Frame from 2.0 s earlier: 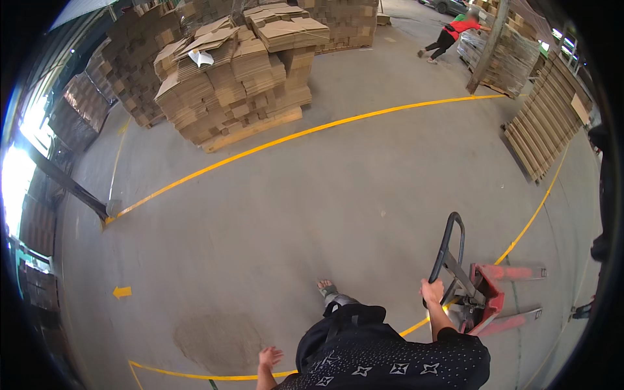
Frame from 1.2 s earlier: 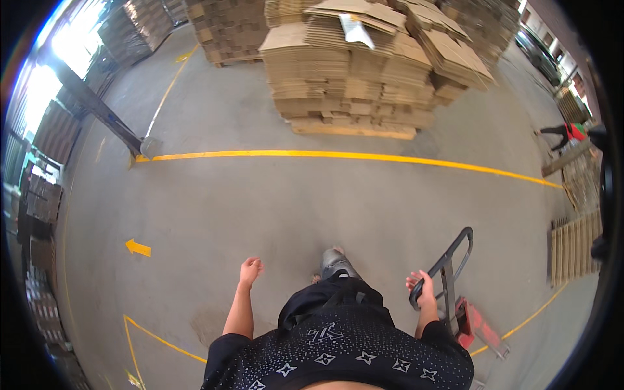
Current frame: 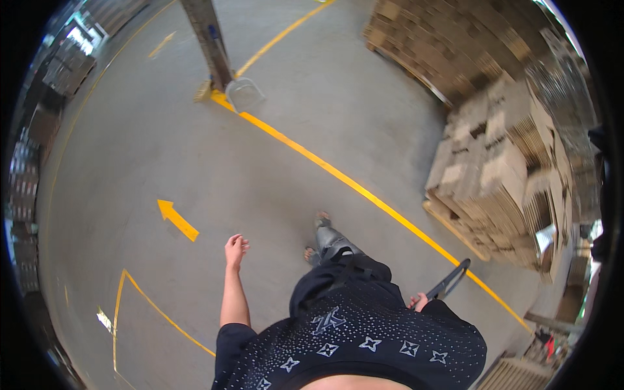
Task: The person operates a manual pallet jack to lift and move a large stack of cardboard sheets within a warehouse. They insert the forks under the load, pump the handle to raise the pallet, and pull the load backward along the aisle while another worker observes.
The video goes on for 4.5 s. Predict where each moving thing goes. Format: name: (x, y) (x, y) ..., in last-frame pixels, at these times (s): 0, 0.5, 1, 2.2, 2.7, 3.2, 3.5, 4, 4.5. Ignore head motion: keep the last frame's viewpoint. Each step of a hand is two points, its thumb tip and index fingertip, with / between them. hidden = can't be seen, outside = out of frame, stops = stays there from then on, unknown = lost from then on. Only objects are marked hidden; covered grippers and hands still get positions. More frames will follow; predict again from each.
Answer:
red manual pallet jack: (444, 288) (386, 243) (279, 167) (87, 99) (66, 105) (71, 134) (72, 128) (62, 103) (53, 109)
left hand: (240, 237)/(242, 236) (194, 230)/(197, 234) (159, 119)/(161, 124) (95, 87)/(96, 83) (63, 106)/(62, 103) (42, 140)/(39, 143) (45, 118)/(44, 122) (57, 108)/(56, 106) (58, 115)/(57, 114)
right hand: (421, 291)/(414, 298) (367, 227)/(362, 237) (259, 141)/(257, 156) (71, 125)/(72, 131) (40, 165)/(41, 163) (36, 221)/(41, 222) (28, 182)/(29, 186) (54, 111)/(55, 116) (51, 93)/(50, 99)

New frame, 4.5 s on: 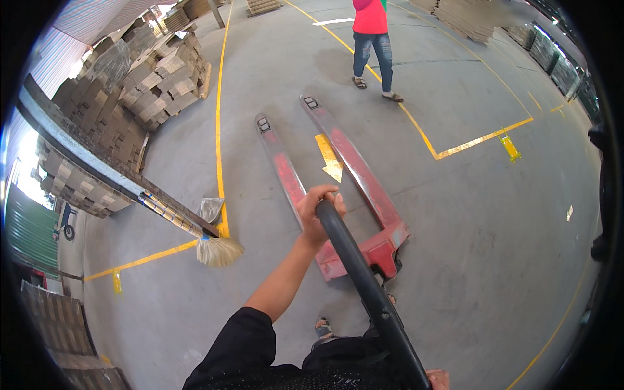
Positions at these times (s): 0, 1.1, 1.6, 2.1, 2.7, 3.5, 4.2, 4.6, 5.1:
red manual pallet jack: (375, 252) (487, 149) (452, 102) (431, 58) (401, 31) (351, 20) (322, 15) (300, 21) (263, 36)
left hand: (338, 194)/(333, 188) (431, 146)/(430, 153) (449, 95)/(447, 94) (420, 50)/(420, 52) (385, 27)/(383, 27) (378, 8)/(377, 6) (333, 9)/(333, 9) (312, 26)/(310, 26) (279, 48)/(280, 48)
right hand: outside/(432, 386) (560, 182)/(552, 175) (531, 90)/(525, 91) (491, 45)/(484, 48) (441, 12)/(437, 14) outside outside/(296, 1) (267, 10)/(268, 14) (247, 23)/(250, 28)

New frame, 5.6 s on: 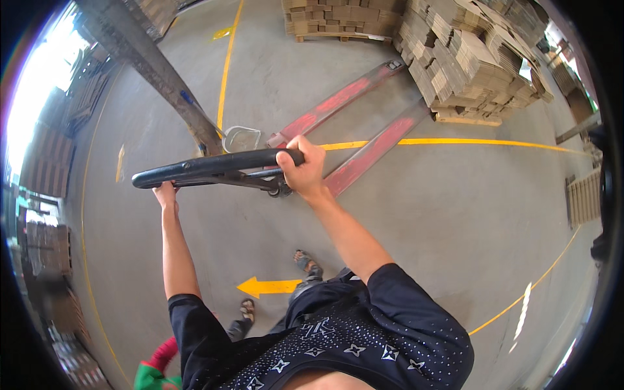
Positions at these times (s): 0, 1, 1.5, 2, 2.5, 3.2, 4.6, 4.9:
red manual pallet jack: (293, 171) (278, 33) (285, 20) (315, 5) outside (310, 1) (300, 7) outside
pallet of flattened cardboard sheets: (468, 66) (468, 66) (468, 66) (468, 66) (468, 66) (468, 66) outside outside
left hand: (167, 174)/(170, 177) (198, 39)/(200, 41) (226, 4)/(224, 6) outside outside (248, 26)/(252, 25) (221, 41)/(223, 44) (241, 19)/(242, 21)
right hand: (276, 151)/(294, 155) outside/(281, 1) outside outside outside (248, 43)/(253, 46) (215, 57)/(222, 59) (244, 31)/(246, 35)

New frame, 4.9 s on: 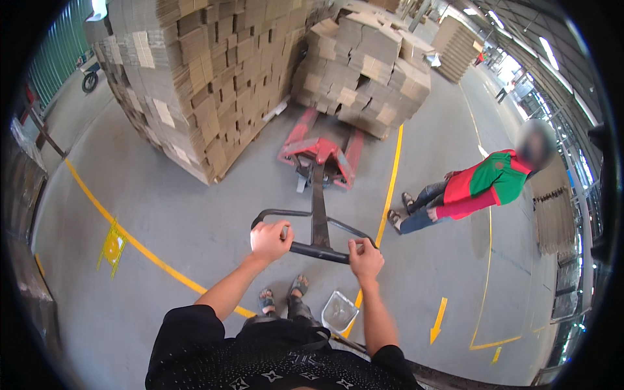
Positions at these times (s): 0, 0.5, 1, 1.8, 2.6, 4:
red manual pallet jack: (320, 154) (316, 154) (323, 153) (357, 151) (348, 154) (352, 153)
pallet of flattened cardboard sheets: (361, 76) (360, 73) (372, 73) (400, 84) (394, 84) (395, 86)
left hand: (288, 241)/(282, 241) (300, 241)/(290, 241) (304, 263)/(293, 267) (291, 238)/(292, 235) (284, 289)/(279, 287) (293, 235)/(285, 239)
right hand: (348, 252)/(355, 253) (361, 250)/(364, 252) (355, 264)/(360, 261) (365, 248)/(366, 246) (338, 287)/(342, 290) (361, 245)/(362, 249)

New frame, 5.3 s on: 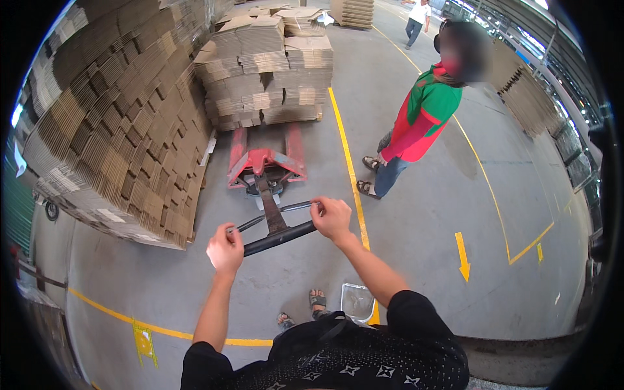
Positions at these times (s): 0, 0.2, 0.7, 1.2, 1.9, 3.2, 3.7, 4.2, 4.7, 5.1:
red manual pallet jack: (262, 161) (262, 161) (264, 160) (259, 163) (250, 163) (258, 161) (262, 156) (260, 150) (222, 147) (208, 144)
pallet of flattened cardboard sheets: (266, 73) (266, 73) (269, 73) (263, 75) (254, 80) (263, 72) (268, 71) (266, 62) (218, 63) (204, 64)
left hand: (239, 239)/(236, 239) (278, 295)/(271, 297) (245, 263)/(243, 261) (236, 244)/(235, 240) (251, 272)/(249, 271) (281, 310)/(277, 313) (272, 291)/(270, 293) (227, 226)/(225, 230) (178, 132)/(180, 138) (178, 103)/(179, 110)
right hand: (318, 216)/(320, 213) (331, 274)/(334, 273) (323, 238)/(323, 234) (323, 218)/(323, 214) (329, 244)/(330, 241) (327, 290)/(335, 289) (335, 262)/(336, 259) (298, 198)/(302, 199) (262, 96)/(267, 100) (273, 65)/(273, 73)

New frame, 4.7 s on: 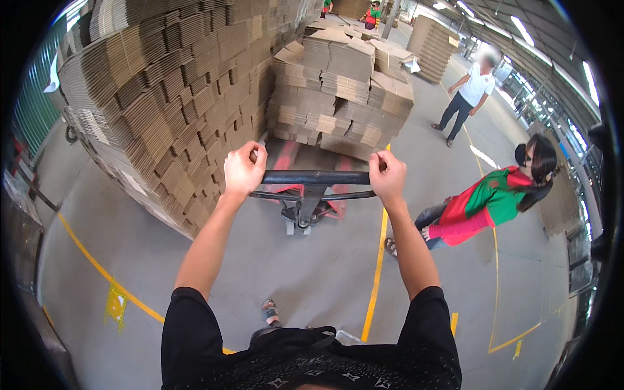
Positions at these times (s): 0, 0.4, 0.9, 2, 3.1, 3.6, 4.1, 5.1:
red manual pallet jack: (310, 190) (289, 174) (296, 153) (305, 155) (307, 163) stops
pallet of flattened cardboard sheets: (341, 93) (316, 80) (316, 74) (320, 75) (334, 75) stops
left hand: (262, 149)/(260, 155) (272, 113)/(268, 120) (305, 101)/(302, 104) (313, 106)/(306, 110) (305, 104)/(298, 109) (304, 104)/(298, 109) (306, 106)/(299, 110) (302, 103)/(295, 106)
right hand: (373, 154)/(375, 159) (387, 119)/(382, 126) (407, 114)/(400, 118) (400, 111)/(394, 116) stops

